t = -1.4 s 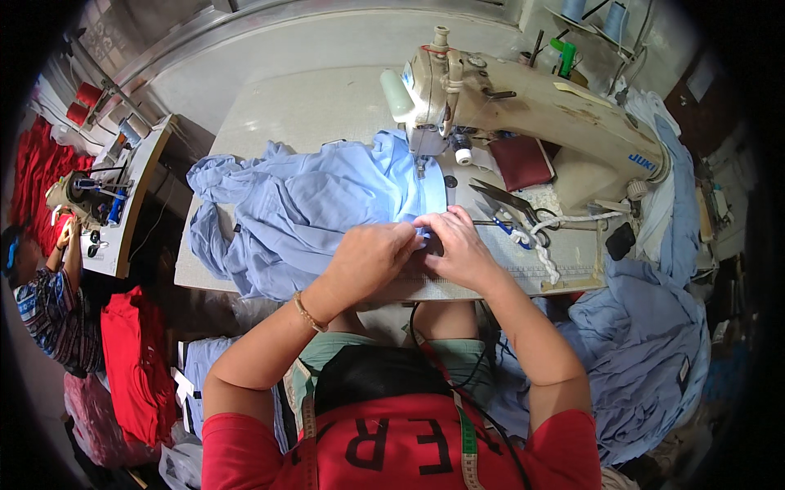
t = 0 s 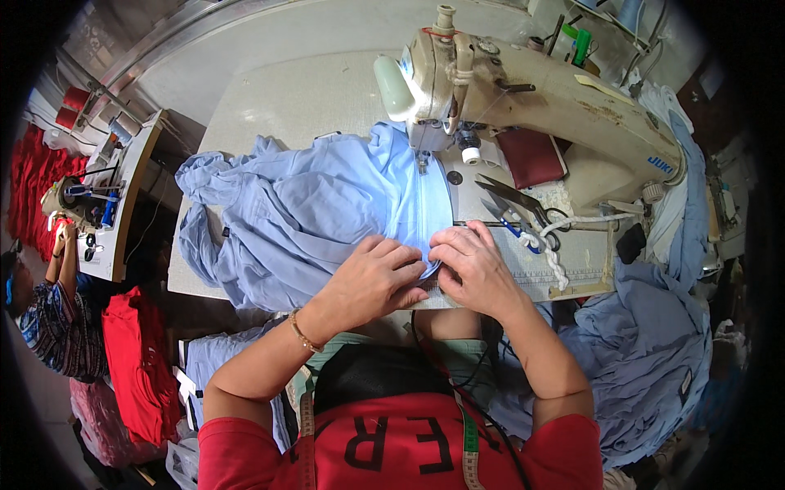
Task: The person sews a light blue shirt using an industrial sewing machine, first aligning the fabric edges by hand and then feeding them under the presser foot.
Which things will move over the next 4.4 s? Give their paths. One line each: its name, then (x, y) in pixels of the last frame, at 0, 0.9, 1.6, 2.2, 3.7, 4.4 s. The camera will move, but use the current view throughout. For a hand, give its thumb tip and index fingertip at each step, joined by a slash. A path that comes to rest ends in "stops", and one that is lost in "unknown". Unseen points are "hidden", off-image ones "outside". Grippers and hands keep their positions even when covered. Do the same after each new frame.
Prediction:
blue and white thread snips: (520, 234) (520, 234) (520, 234) (520, 234) (496, 234) (515, 245)
white braided cord: (547, 234) (547, 234) (547, 234) (547, 234) (569, 255) (563, 259)
left hand: (419, 298)/(422, 269) (419, 298)/(423, 269) (420, 290)/(421, 268) (415, 252)/(414, 247) (424, 337)/(425, 327) (412, 282)/(410, 272)
right hand: (443, 269)/(432, 251) (441, 262)/(439, 251) (438, 256)/(441, 252) (475, 238)/(473, 225) (479, 239)/(484, 229) (436, 271)/(430, 260)

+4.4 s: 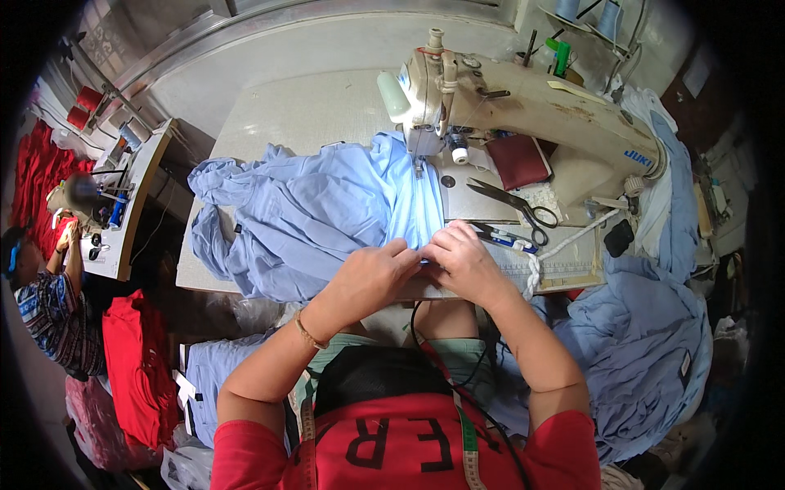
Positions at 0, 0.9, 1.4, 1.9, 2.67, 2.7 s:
left hand: (412, 275)/(409, 266) (411, 300)/(415, 264) (414, 299)/(417, 266) (410, 297)/(414, 271) (427, 265)/(420, 235) (427, 264)/(419, 234)
right hand: (434, 266)/(427, 256) (434, 279)/(430, 272) (433, 261)/(434, 251) (434, 261)/(424, 252) (434, 269)/(427, 258) (434, 270)/(426, 259)

